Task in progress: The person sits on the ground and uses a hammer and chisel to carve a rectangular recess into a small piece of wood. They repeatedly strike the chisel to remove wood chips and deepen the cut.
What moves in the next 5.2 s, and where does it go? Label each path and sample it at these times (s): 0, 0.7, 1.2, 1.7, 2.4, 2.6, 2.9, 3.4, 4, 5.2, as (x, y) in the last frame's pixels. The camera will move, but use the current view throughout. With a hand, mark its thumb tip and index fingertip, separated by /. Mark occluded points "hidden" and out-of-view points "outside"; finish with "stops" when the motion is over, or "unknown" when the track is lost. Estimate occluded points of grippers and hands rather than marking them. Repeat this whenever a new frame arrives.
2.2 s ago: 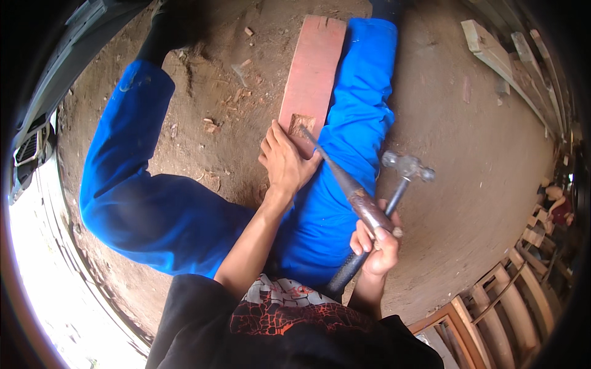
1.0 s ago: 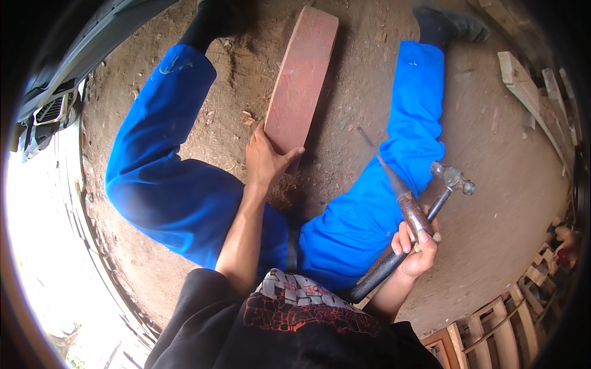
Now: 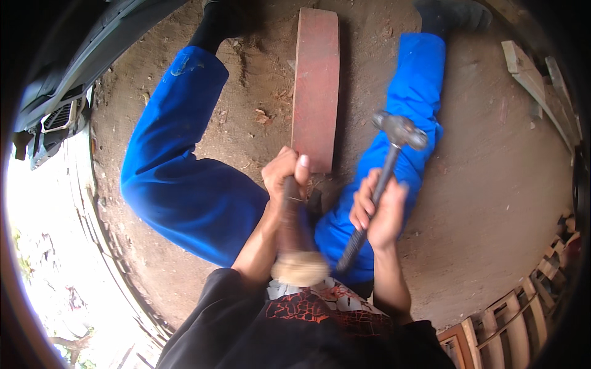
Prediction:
reddish wooden block: (316, 88) (319, 81) (322, 78) (329, 74) (316, 80) (317, 74) (319, 71) (313, 75) (313, 79) (355, 90)
wooden-handled chisel: (294, 217) (246, 180) (247, 163) (244, 125) (268, 124) (273, 124) (281, 124) (272, 140) (270, 135) (327, 112)
ball-peen hammer: (377, 192) (333, 161) (324, 157) (323, 164) (319, 170) (327, 172) (322, 170) (326, 170) (330, 174) (403, 176)
left hand: (306, 155)/(299, 173) (273, 139)/(281, 164) (265, 133)/(276, 158) (262, 117)/(276, 140) (280, 126)/(277, 119) (288, 132)/(284, 127) (290, 140)/(290, 136) (293, 155)/(280, 147) (295, 152)/(282, 154) (344, 145)/(330, 142)
right hand: (406, 179)/(366, 183) (329, 139)/(328, 158) (321, 141)/(317, 156) (323, 147)/(318, 160) (314, 146)/(308, 162) (315, 149)/(316, 165) (311, 149)/(313, 164) (313, 148)/(313, 162) (321, 148)/(323, 156) (398, 152)/(401, 160)

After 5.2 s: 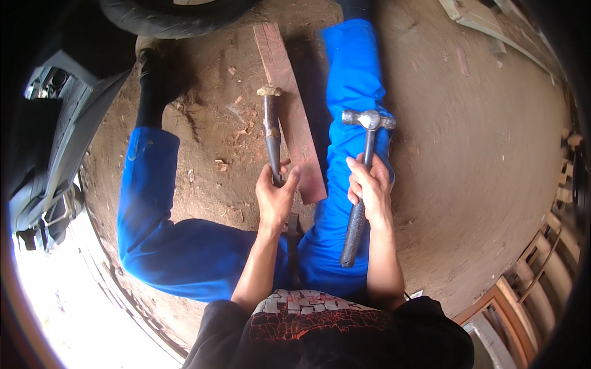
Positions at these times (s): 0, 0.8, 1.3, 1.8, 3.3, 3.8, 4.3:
reddish wooden block: (292, 111) (291, 106) (283, 97) (281, 111) (286, 109) (290, 106) (284, 119)
wooden-handled chisel: (272, 143) (271, 137) (282, 132) (208, 109) (220, 115) (218, 152) (230, 135)
ball-peen hammer: (364, 180) (357, 177) (356, 178) (355, 179) (305, 172) (305, 164) (315, 178)
left hand: (298, 169)/(286, 170) (308, 157)/(292, 154) (277, 154)/(270, 155) (219, 100)/(236, 128) (237, 102)/(241, 113) (230, 138)/(243, 143) (253, 131)/(262, 136)
right hand: (349, 159)/(358, 164) (345, 151)/(351, 156) (344, 150)/(351, 156) (340, 153)/(348, 158) (273, 167)/(304, 155) (280, 159)/(311, 138) (305, 167)/(312, 149)

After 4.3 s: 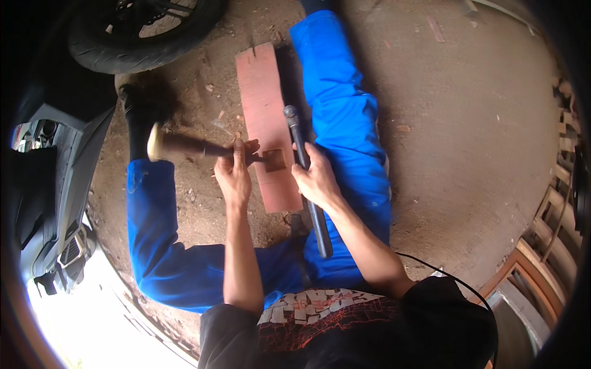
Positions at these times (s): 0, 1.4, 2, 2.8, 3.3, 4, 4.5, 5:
reddish wooden block: (266, 125) (277, 137) stops
wooden-handled chisel: (217, 150) (235, 134) (242, 129) (264, 117) (270, 115) (267, 114) (266, 114) (265, 105)
ball-peen hammer: (307, 175) (340, 184) (343, 184) (508, 324) (490, 290) (477, 189) (483, 203) (447, 226)
left hand: (237, 142)/(247, 145) (262, 108)/(252, 124) (274, 102)/(267, 111) (291, 108)/(295, 84) (295, 107)/(291, 102) (296, 98)/(284, 111) (291, 95)/(285, 102) (286, 86)/(287, 79)
right hand: (295, 166)/(299, 148) (333, 168)/(323, 168) (338, 169)/(329, 167) unknown

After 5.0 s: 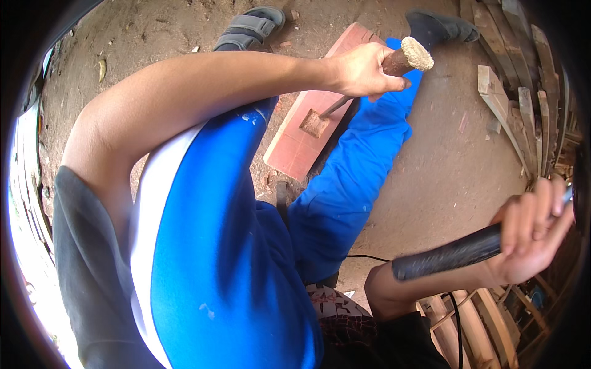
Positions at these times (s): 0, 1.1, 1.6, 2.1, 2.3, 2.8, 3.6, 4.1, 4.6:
wooden-handled chisel: (369, 78) (376, 79) (370, 75) (373, 80) (368, 77) (378, 78) (373, 83) (372, 88) (370, 58)
ball-peen hammer: (508, 235) (499, 181) (538, 296) (386, 258) (377, 232) (485, 172) (534, 109) (488, 122) (544, 189)
left hand: (408, 88)/(402, 80) (413, 88)/(402, 79) (404, 90)/(390, 79) (405, 89)/(384, 86) (401, 88)/(383, 83) (406, 91)/(390, 80) (401, 92)/(397, 79) (405, 103)/(395, 92) (398, 65)/(392, 67)
right hand: (569, 200)/(553, 214) (523, 148)/(511, 152) (549, 283)/(549, 283) (385, 251)/(387, 246) (367, 231)/(366, 226) (491, 178)/(477, 201) (534, 90)/(522, 113) (501, 115)/(491, 144) (554, 180)/(533, 176)

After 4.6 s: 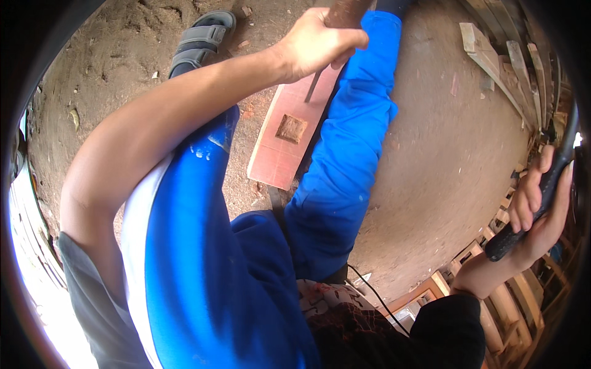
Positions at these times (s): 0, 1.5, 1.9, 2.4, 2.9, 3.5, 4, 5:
wooden-handled chisel: (330, 44) (295, 88) (306, 111) (299, 140) (314, 114) (345, 100) (354, 90) (385, 75)
ball-peen hammer: (552, 175) (358, 162) (358, 160) (357, 160) (369, 164) (467, 241) (468, 197) (550, 194)
left hand: (363, 45)/(357, 48) (314, 105)/(304, 86) (322, 120)/(316, 98) (307, 140)/(311, 118) (338, 124)/(331, 114) (343, 114)/(336, 91) (363, 114)/(358, 89) (375, 100)/(371, 80)
right hand: (564, 164)/(539, 160) (356, 169)/(346, 183) (355, 168)/(345, 184) (355, 167)/(344, 186) (372, 158)/(362, 179) (495, 256)/(460, 249) (494, 217)/(461, 228) (567, 161)/(547, 173)

